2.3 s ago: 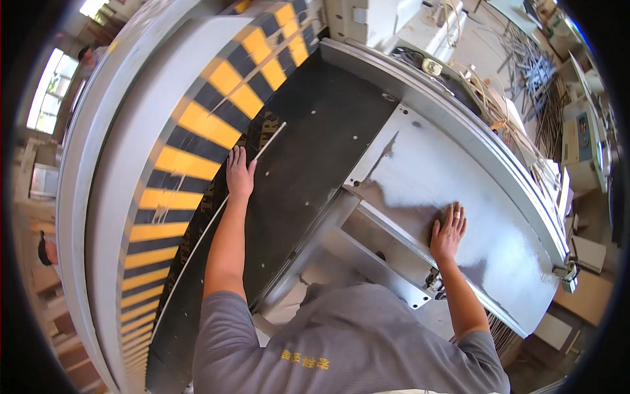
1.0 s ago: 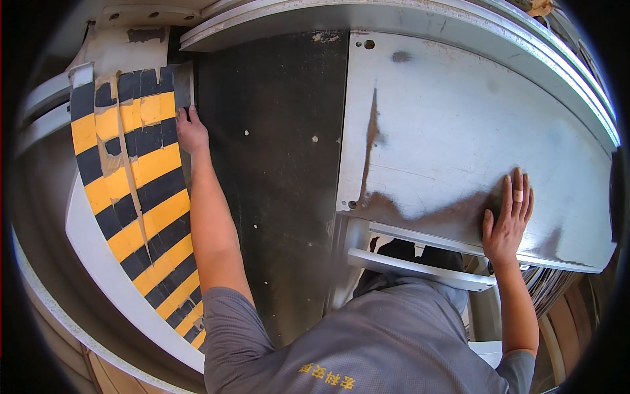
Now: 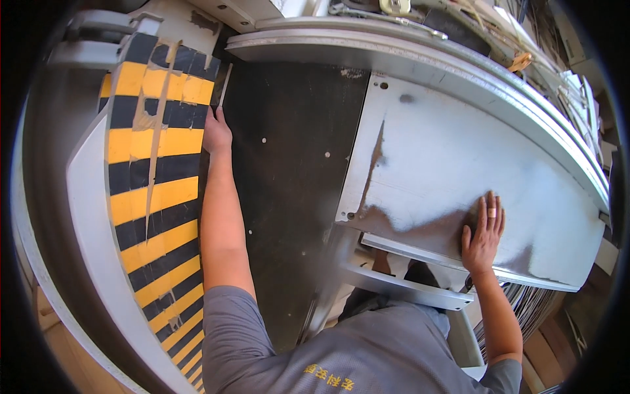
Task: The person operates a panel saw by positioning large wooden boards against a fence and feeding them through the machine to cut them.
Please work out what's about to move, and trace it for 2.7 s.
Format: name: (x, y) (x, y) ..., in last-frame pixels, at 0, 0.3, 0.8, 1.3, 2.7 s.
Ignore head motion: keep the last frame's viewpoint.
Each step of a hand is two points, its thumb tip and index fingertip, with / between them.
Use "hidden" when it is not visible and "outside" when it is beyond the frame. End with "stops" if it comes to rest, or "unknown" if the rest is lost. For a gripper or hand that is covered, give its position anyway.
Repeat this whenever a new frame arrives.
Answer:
black film-faced plywood board: (205, 187) (208, 238) stops
left hand: (218, 106)/(207, 105) (238, 104)/(218, 104) (276, 252)/(258, 241) (293, 330)/(279, 325) (299, 358)/(294, 365)
right hand: (472, 226)/(485, 195) (472, 221)/(486, 192) (467, 212)/(485, 189) unknown

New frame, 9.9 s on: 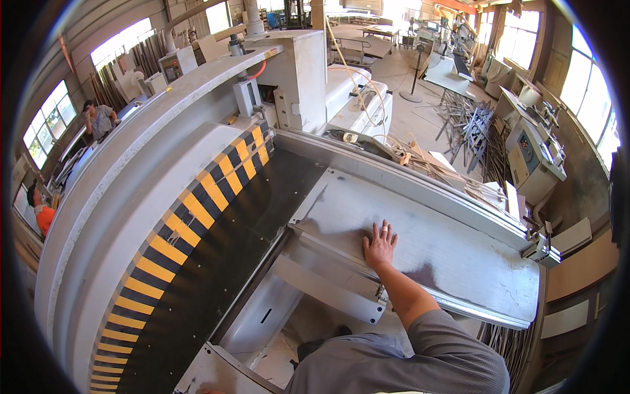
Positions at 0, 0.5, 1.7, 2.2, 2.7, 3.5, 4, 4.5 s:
long thin plywood strip: hidden hidden hidden hidden (191, 255) (304, 351) (314, 348) (360, 268)
right hand: (366, 239)/(377, 224) (367, 238)/(377, 226) (364, 242)/(374, 230) (366, 244)/(374, 233) (366, 247)/(374, 234) (363, 254)/(365, 237) (361, 285)/(361, 252) (409, 298)/(403, 299)

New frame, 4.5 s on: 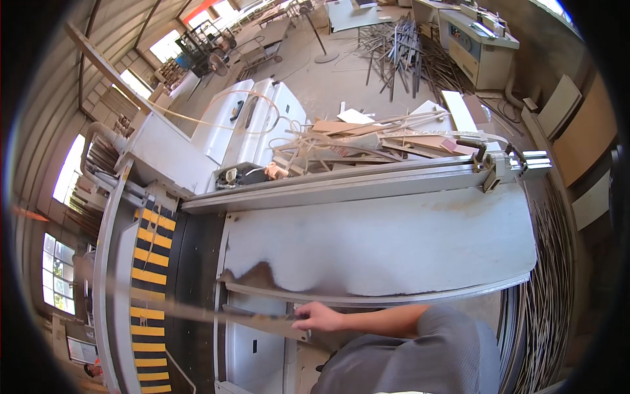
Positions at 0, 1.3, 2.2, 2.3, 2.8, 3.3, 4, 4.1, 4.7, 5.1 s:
left hand: outside/(136, 392) outside outside outside (202, 391)/outside outside stops
right hand: (295, 324)/(299, 321) (292, 247)/(290, 227) (282, 248)/(288, 230) (282, 248)/(288, 230) (289, 246)/(291, 229) unknown

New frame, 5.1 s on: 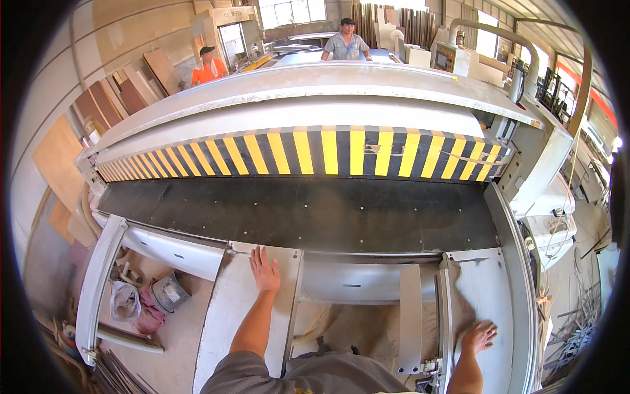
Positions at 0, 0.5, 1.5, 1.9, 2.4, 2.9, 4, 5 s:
black film-faced plywood board: hidden (144, 227) (144, 227) (144, 227) (144, 227) (144, 227) (144, 227) (440, 191)

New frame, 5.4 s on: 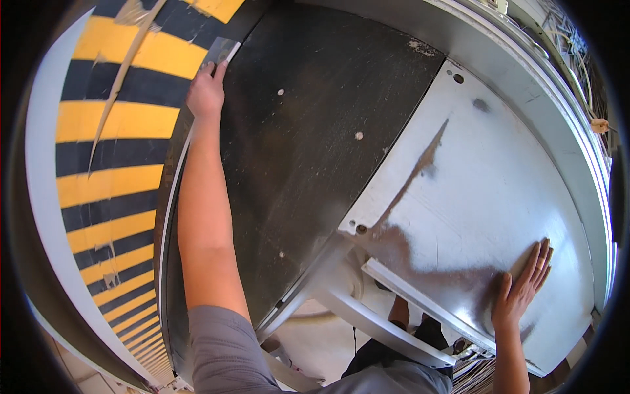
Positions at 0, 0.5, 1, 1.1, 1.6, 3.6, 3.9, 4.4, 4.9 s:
black film-faced plywood board: (172, 167) (183, 134) (182, 131) (183, 132) (185, 130) (176, 142) (197, 167) stops
left hand: (224, 62)/(211, 65) (249, 16)/(236, 20) (251, 16)/(238, 20) (254, 16)/(240, 20) (257, 17)/(243, 24) (218, 88)/(201, 88) (233, 94)/(211, 83) (253, 284)/(229, 271) (287, 387)/(277, 388)

